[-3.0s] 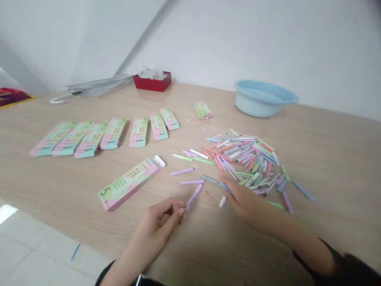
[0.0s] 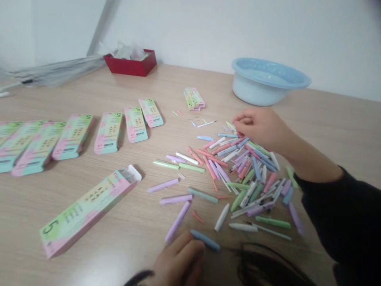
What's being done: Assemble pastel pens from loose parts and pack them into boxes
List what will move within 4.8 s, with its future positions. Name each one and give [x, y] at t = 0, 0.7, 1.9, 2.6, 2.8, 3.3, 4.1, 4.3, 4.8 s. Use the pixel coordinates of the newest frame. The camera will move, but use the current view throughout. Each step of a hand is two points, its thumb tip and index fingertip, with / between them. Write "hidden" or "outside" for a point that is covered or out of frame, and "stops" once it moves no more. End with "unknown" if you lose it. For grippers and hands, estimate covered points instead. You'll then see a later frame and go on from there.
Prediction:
blue pen front barrel with tapered tip: [205, 240] hidden hidden hidden hidden hidden [200, 246] [202, 243] [207, 233]
small blue pen clicker: hidden [290, 232] [242, 266] [248, 284] [238, 278] [227, 265] [197, 234] [194, 235] [193, 236]
right hand: [234, 128]/[231, 130] [313, 252]/[282, 233] [255, 275]/outside [246, 285]/[249, 278] outside [270, 219]/[261, 205] [211, 250]/[210, 248] [216, 247]/[214, 248] [245, 220]/[242, 212]

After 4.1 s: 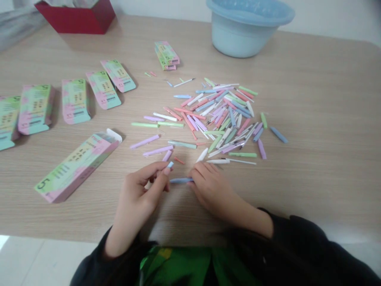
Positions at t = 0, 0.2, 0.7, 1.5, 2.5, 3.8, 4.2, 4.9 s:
blue pen front barrel with tapered tip: [181, 181] [183, 179] [187, 171] stops
blue pen rear barrel: hidden hidden hidden hidden hidden [208, 179] [212, 173] [233, 152]
small blue pen clicker: [170, 165] [167, 166] [168, 167] [170, 169] hidden [200, 152] [214, 167] [214, 176]
left hand: [170, 170]/[170, 186] [167, 171]/[168, 185] [168, 172]/[169, 186] [169, 176]/[172, 171] unknown
right hand: [190, 182]/[190, 182] [194, 179]/[193, 181] [215, 155]/[214, 151] [263, 131]/[266, 124] [229, 111]/[235, 118] [199, 190]/[206, 196] [203, 185]/[208, 191] [228, 156]/[231, 133]

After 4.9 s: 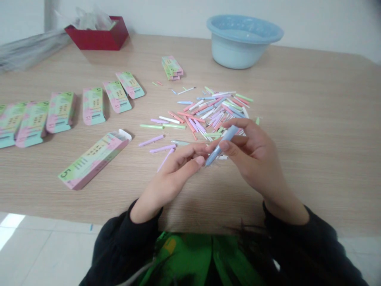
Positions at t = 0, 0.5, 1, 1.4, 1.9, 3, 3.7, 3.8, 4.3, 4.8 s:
blue pen rear barrel: [223, 144] [215, 147] [176, 149] [162, 148] [162, 153] [170, 153] [176, 159] [176, 160] [178, 163] hidden
white pen refill: hidden hidden hidden hidden hidden hidden [191, 126] [185, 136] [182, 150] [176, 158]
left hand: [204, 156]/[212, 152] [214, 166]/[218, 165] [181, 163]/[184, 157] [170, 162]/[171, 154] [163, 165]/[168, 162] [168, 166]/[173, 166] [174, 170]/[182, 170] [175, 172]/[183, 170] [176, 172]/[185, 172] [176, 165]/[183, 176]
right hand: [218, 145]/[221, 129] [214, 150]/[207, 129] [225, 154]/[219, 154] [190, 171]/[185, 165] [214, 131]/[207, 134] [198, 132]/[204, 135] [183, 132]/[182, 141] [180, 141]/[180, 149] [179, 145]/[187, 163] [171, 156]/[180, 174]

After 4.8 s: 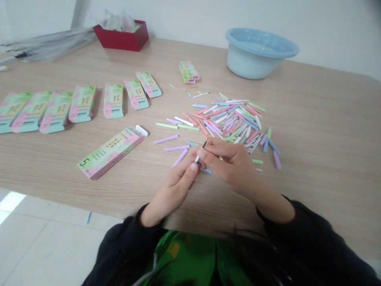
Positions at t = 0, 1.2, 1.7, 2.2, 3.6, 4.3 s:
blue pen front barrel with tapered tip: [205, 170] [184, 164] [179, 162] [186, 166] [198, 170] [252, 134]
white pen refill: [198, 157] [199, 165] [193, 160] [201, 164] [216, 177] [219, 177]
left hand: [199, 164]/[202, 175] [198, 167]/[198, 187] [193, 165]/[193, 181] [199, 169]/[201, 185] [211, 181]/[213, 197] [217, 181]/[225, 192]
right hand: [196, 155]/[203, 173] [206, 171]/[198, 175] [226, 138]/[218, 141] [218, 138]/[217, 142] [196, 170]/[196, 179] [263, 122]/[253, 131]

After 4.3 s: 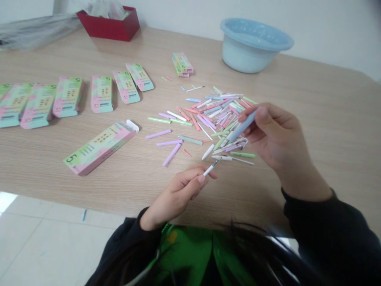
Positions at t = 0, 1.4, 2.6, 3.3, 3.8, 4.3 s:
blue pen front barrel with tapered tip: [243, 127] [229, 162] [244, 138] [237, 141] [235, 139] [229, 142]
blue pen rear barrel: hidden [213, 180] [213, 156] [209, 161] [204, 154] [201, 158]
small blue pen clicker: hidden hidden [199, 164] [191, 174] [188, 164] [185, 168]
left hand: [207, 174]/[215, 185] [217, 190]/[223, 188] [221, 156]/[226, 164] [221, 163]/[215, 173] [217, 149]/[216, 159] [215, 145]/[217, 163]
right hand: [251, 113]/[241, 122] [231, 157]/[226, 159] [244, 139]/[246, 137] [232, 143]/[234, 142] [228, 141]/[232, 140] [225, 143]/[229, 142]

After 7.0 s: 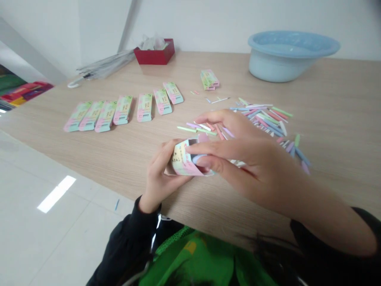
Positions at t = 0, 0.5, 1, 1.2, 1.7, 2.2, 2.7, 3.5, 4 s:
blue pen front barrel with tapered tip: [199, 160] [195, 154] [195, 155] [195, 156] [197, 158] [198, 159] [202, 159] [187, 157] [183, 170]
open pastel pen box: [186, 158] [185, 156] [188, 158] [186, 157] [187, 158] [187, 159] [190, 160] [181, 164] [183, 179]
left hand: [198, 170]/[187, 144] [195, 166]/[184, 143] [197, 168]/[186, 146] [195, 168]/[181, 143] [196, 171]/[181, 145] [196, 171]/[182, 145] [196, 171]/[185, 147] [193, 176]/[171, 151] [195, 182]/[185, 171]
right hand: [203, 155]/[191, 162] [207, 147]/[200, 153] [198, 156]/[195, 164] [210, 159]/[197, 156] [220, 173]/[207, 173] [222, 182]/[200, 173] [218, 173]/[206, 169] [198, 168]/[195, 139] [201, 175]/[205, 170]

